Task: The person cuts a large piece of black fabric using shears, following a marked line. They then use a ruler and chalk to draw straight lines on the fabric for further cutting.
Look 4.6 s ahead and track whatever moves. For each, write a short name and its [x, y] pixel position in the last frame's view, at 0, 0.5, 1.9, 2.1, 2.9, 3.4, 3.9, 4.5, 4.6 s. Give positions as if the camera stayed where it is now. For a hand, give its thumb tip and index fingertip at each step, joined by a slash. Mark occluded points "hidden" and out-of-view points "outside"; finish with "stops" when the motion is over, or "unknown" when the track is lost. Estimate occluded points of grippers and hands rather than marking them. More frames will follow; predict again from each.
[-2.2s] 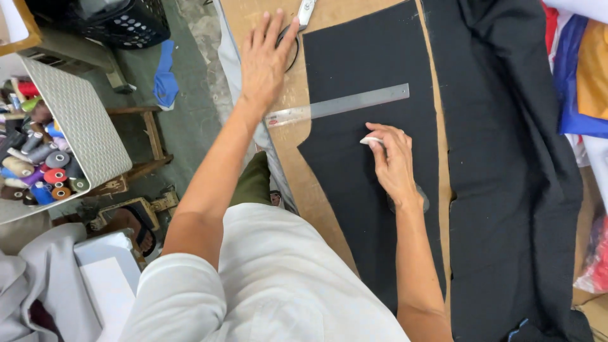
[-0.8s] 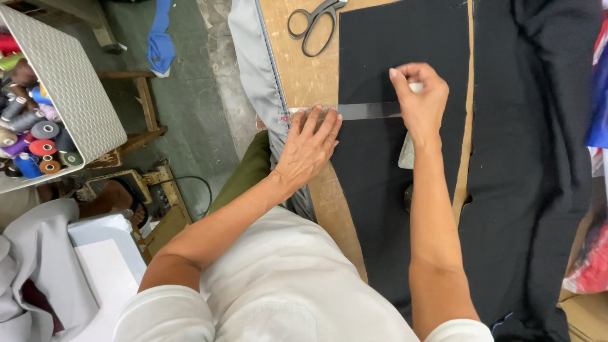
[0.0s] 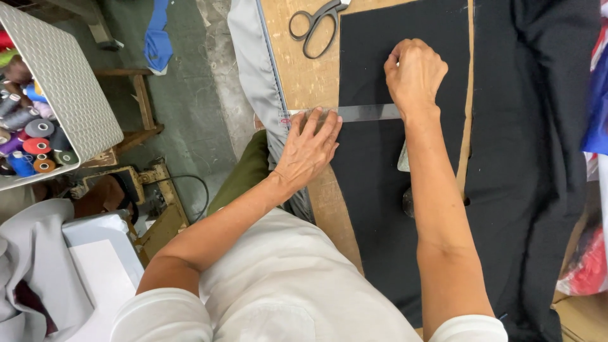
white tailor's chalk: [407, 76] [402, 66] [347, 99] [340, 101] [450, 74] [511, 33] [477, 13] [433, 37] [437, 29]
cut black fabric panel: [382, 166] [381, 167] [378, 163] [376, 163] [385, 171] [396, 156] [411, 126] [404, 133] [404, 133]
left hand: [335, 142]/[338, 117] [335, 142]/[339, 117] [334, 139]/[338, 116] [334, 139]/[338, 116] [346, 140]/[336, 133] [367, 55]/[371, 45] [378, 4]/outside [391, 24]/[405, 16] [393, 25]/[406, 17]
right hand: [401, 58]/[397, 63] [400, 62]/[401, 64] [345, 102]/[345, 95] [338, 103]/[338, 99] [423, 70]/[436, 58] [477, 16]/[487, 17] outside [426, 34]/[425, 27] [428, 28]/[432, 16]

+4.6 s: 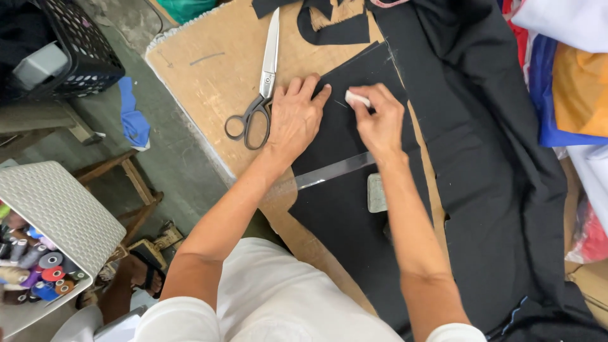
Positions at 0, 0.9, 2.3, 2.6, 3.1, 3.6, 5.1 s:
white tailor's chalk: [357, 99] [411, 147] [430, 294] [419, 322] outside hidden hidden
cut black fabric panel: [356, 199] [364, 223] [374, 239] [374, 243] [352, 220] [369, 238] [377, 207]
pale rectangular stone weight: [377, 193] [377, 193] [377, 193] [377, 193] [377, 193] [394, 180] [410, 78]
left hand: [319, 101]/[328, 90] [355, 141]/[366, 133] [360, 164]/[365, 159] [356, 162]/[369, 157] [373, 209]/[396, 188] [394, 208]/[416, 193] [350, 170]/[352, 159]
right hand: [350, 98]/[348, 91] [403, 146]/[413, 135] [419, 278]/[423, 281] [410, 306]/[414, 302] outside [400, 293]/[433, 281] [451, 339]/[461, 341]

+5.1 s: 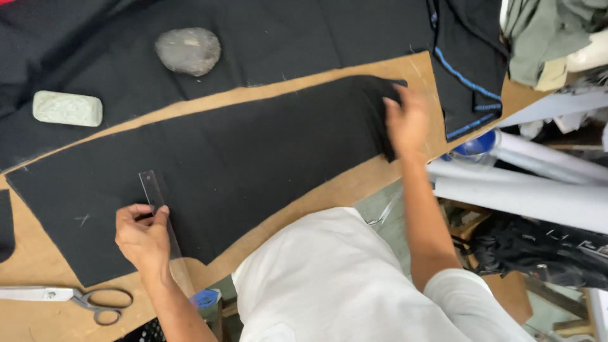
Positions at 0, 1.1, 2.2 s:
clear plastic ruler: [168, 233] [67, 234] [67, 234]
white tailor's chalk: hidden [427, 113] [392, 154]
cut black fabric panel: [223, 166] [262, 160] [257, 162]
left hand: [163, 209]/[146, 210] [156, 182]/[151, 175] [281, 177]/[259, 168]
right hand: [389, 100]/[396, 86] [406, 109]/[419, 97] [381, 140]/[384, 140]

